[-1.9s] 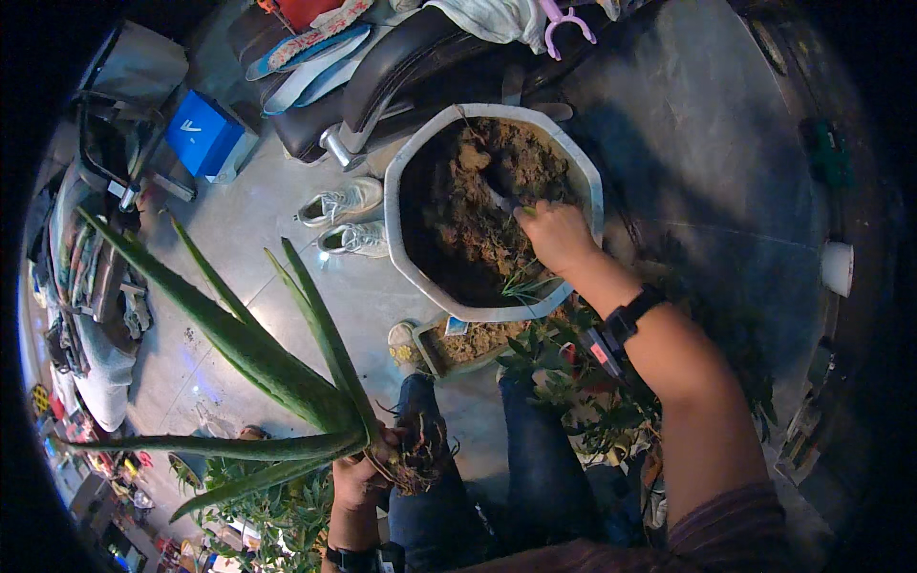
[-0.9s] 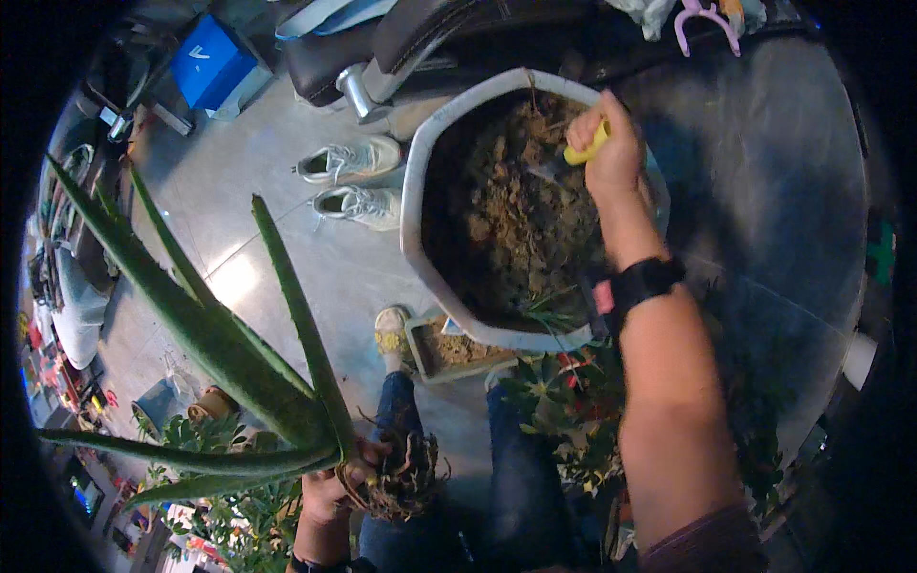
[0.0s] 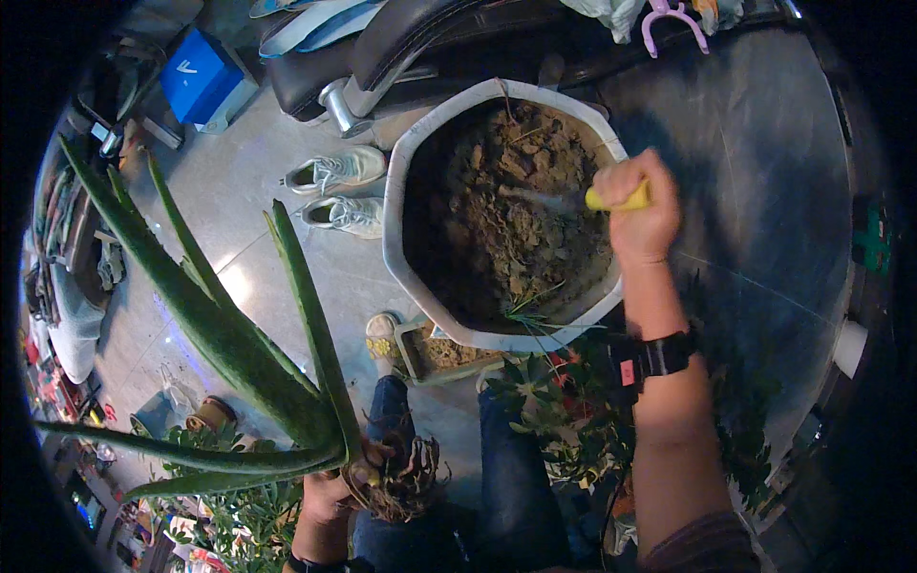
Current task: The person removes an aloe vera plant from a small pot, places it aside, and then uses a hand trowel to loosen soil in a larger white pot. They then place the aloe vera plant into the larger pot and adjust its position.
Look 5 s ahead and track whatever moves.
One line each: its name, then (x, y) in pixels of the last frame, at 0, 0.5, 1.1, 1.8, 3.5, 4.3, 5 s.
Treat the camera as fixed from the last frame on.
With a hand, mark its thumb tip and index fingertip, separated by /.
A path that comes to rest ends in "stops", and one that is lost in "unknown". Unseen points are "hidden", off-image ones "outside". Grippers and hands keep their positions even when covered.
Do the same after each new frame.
aloe vera plant with bare roots: (298, 410) (291, 410) (302, 404) (279, 411) (301, 421) (279, 406) (266, 424)
hand trowel with yellow handle: (576, 201) (551, 150) (564, 171) (540, 215) (556, 230) (564, 217) (522, 245)
left hand: (366, 478)/(363, 449) (353, 471)/(353, 443) (365, 474)/(361, 445) (350, 487)/(351, 454) (392, 504)/(379, 458) (353, 477)/(350, 434) (340, 498)/(331, 451)
right hand: (650, 155)/(631, 191) (616, 99)/(601, 133) (600, 150)/(597, 171) (562, 247)/(564, 231) (570, 246)/(571, 234) (577, 240)/(575, 220) (527, 268)/(534, 247)

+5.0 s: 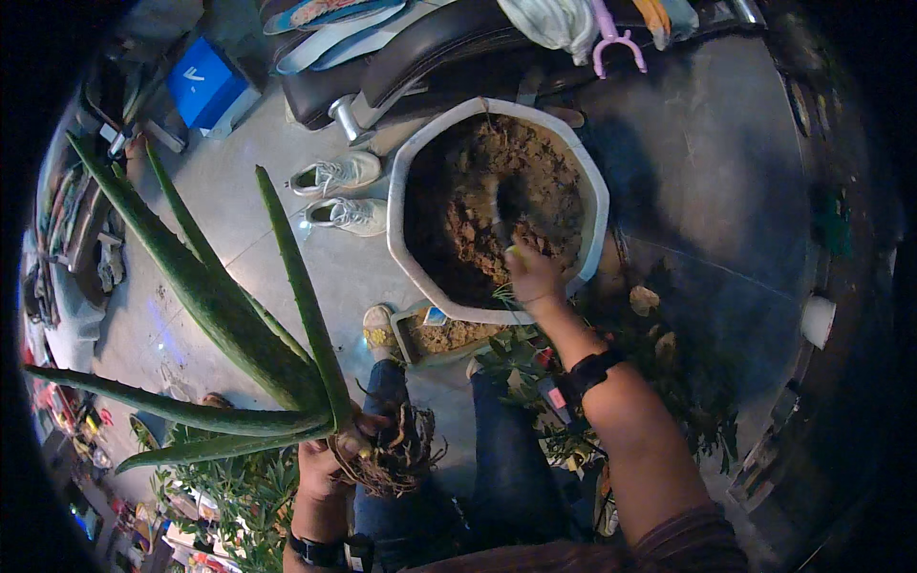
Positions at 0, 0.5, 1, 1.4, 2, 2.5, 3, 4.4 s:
aloe vera plant with bare roots: (289, 381) (301, 374) (273, 356) (274, 340) (341, 390) (313, 389) (279, 382) (255, 414)
hand trowel with yellow handle: (503, 236) (539, 246) (515, 255) (507, 247) (518, 244) (544, 246) (501, 179) (528, 219)
left hand: (353, 444)/(345, 406) (360, 443)/(358, 409) (335, 415)/(331, 381) (338, 408)/(333, 371) (411, 461)/(406, 427) (380, 458)/(374, 421) (337, 442)/(333, 408) (308, 460)/(300, 427)
right hand: (507, 256)/(513, 238) (555, 261)/(550, 244) (525, 272)/(524, 263) (517, 260)/(516, 253) (531, 259)/(532, 252) (553, 261)/(554, 251) (524, 198)/(526, 193) (553, 239)/(540, 215)

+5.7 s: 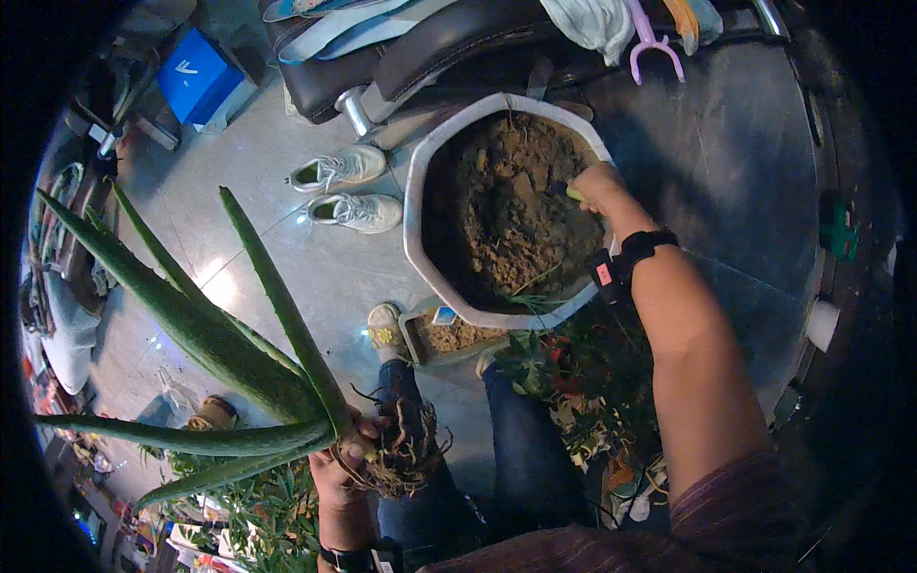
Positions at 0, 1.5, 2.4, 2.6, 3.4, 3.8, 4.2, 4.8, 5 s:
aloe vera plant with bare roots: (289, 395) (294, 410) (301, 411) (300, 411) (305, 397) (339, 417) (315, 417) (259, 377) (248, 385)
hand trowel with yellow handle: (562, 189) (514, 220) (579, 258) (569, 237) (508, 239) (558, 215) (555, 185) (483, 176) (494, 183)
left hand: (357, 451)/(341, 410) (369, 468)/(354, 426) (372, 467)/(362, 429) (367, 461)/(358, 424) (380, 463)/(368, 421) (413, 480)/(398, 443) (385, 469)/(374, 432) (319, 421)/(315, 389) (312, 425)/(304, 389)
right hand: (573, 184)/(577, 193) (529, 238)/(527, 228) (603, 278)/(592, 255) (593, 265)/(583, 246) (515, 265)/(517, 257) (569, 218)/(570, 217) (586, 200)/(580, 186) (506, 180)/(506, 176) (504, 185)/(508, 185)

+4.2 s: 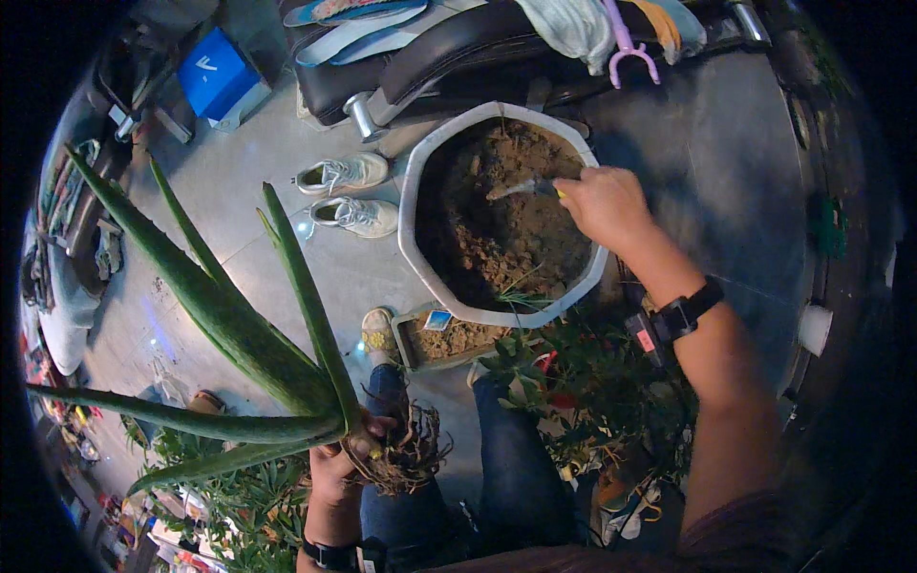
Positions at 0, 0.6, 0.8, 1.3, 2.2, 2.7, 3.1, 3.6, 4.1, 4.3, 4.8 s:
aloe vera plant with bare roots: (301, 390) (251, 350) (240, 357) (286, 393) (249, 374) (213, 345) (189, 353) (216, 403) (233, 394) (224, 391) (226, 371)
hand trowel with yellow handle: (543, 186) (477, 179) (487, 186) (510, 203) (484, 257) (467, 243) (477, 246) (488, 251) (560, 225) (576, 213) (515, 249)
left hand: (364, 448)/(357, 412) (304, 395)/(304, 366) (297, 399)/(293, 367) (349, 438)/(341, 411) (308, 437)/(306, 400) (263, 403)/(267, 376) (242, 408)/(243, 374) (281, 457)/(274, 420) (300, 459)/(290, 419) (289, 449)/(284, 410) (287, 431)/(280, 390)
right hand: (572, 200)/(567, 187) (498, 182)/(499, 179) (497, 188)/(501, 190) (535, 226)/(519, 201) (500, 267)/(499, 265) (470, 253)/(475, 254) (455, 237)/(462, 240) (484, 249)/(492, 249) (571, 224)/(567, 237) (584, 218)/(592, 206) (533, 269)/(535, 269)

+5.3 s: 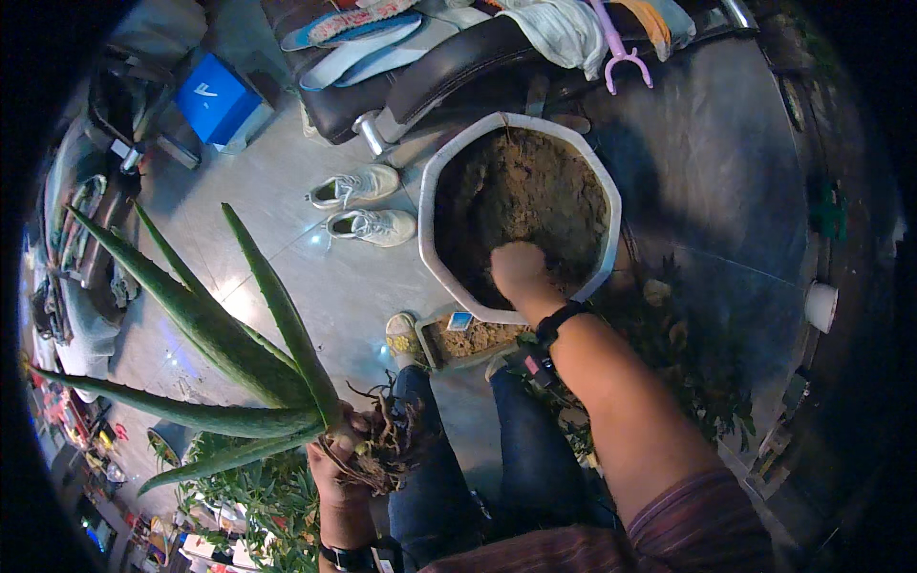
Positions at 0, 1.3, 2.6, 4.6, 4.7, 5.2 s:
aloe vera plant with bare roots: (281, 387) (289, 395) (324, 389) (336, 352) stops
hand trowel with yellow handle: hidden (547, 189) (526, 239) (534, 265) (535, 268) (525, 248)
left hand: (346, 441)/(337, 408) (349, 437)/(336, 407) (387, 440)/(375, 404) (414, 393)/(397, 352) (416, 391)/(398, 350) (407, 396)/(391, 362)
right hand: (505, 266)/(504, 267) (548, 180)/(563, 183) (536, 259)/(535, 243) (556, 287)/(543, 264) (558, 292)/(543, 268) (544, 262)/(541, 260)

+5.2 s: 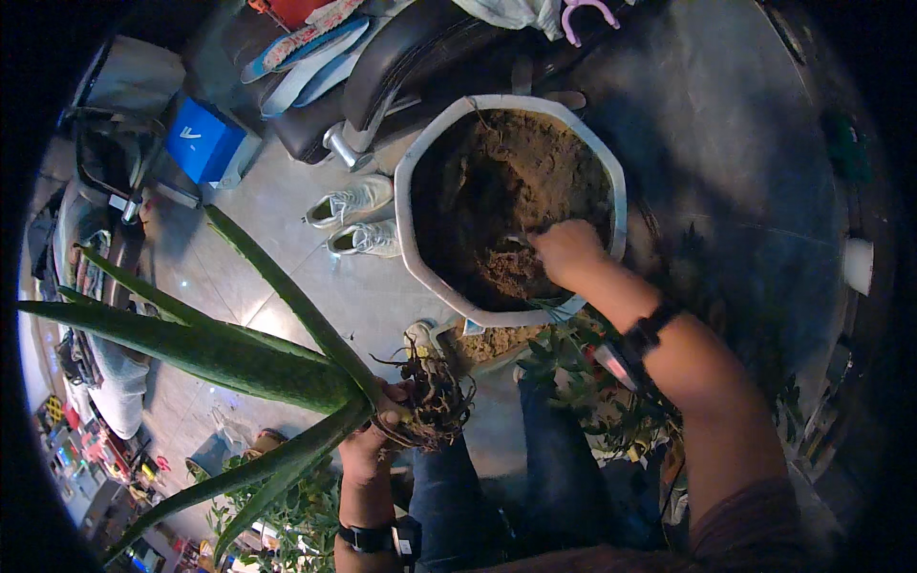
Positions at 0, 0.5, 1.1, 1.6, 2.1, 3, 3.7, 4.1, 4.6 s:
aloe vera plant with bare roots: (315, 384) (294, 386) (305, 404) (308, 393) (312, 382) (333, 405) (321, 392) (290, 379) (298, 412)
hand trowel with yellow handle: (524, 241) (500, 252) (520, 216) (571, 169) (537, 224) (491, 158) (542, 228) (534, 239) (530, 214)
left hand: (395, 420)/(380, 385) (369, 425)/(354, 391) (383, 441)/(367, 410) (384, 426)/(371, 393) (390, 417)/(375, 383) (418, 434)/(405, 403) (396, 419)/(384, 390) (363, 406)/(350, 378) (365, 434)/(352, 401)
right hand: (547, 252)/(545, 251) (508, 264)/(508, 256) (529, 232)/(527, 219) (584, 168)/(587, 169) (551, 244)/(547, 233) (525, 161)/(525, 164) (568, 226)/(572, 226) (552, 254)/(553, 256) (549, 220)/(549, 215)

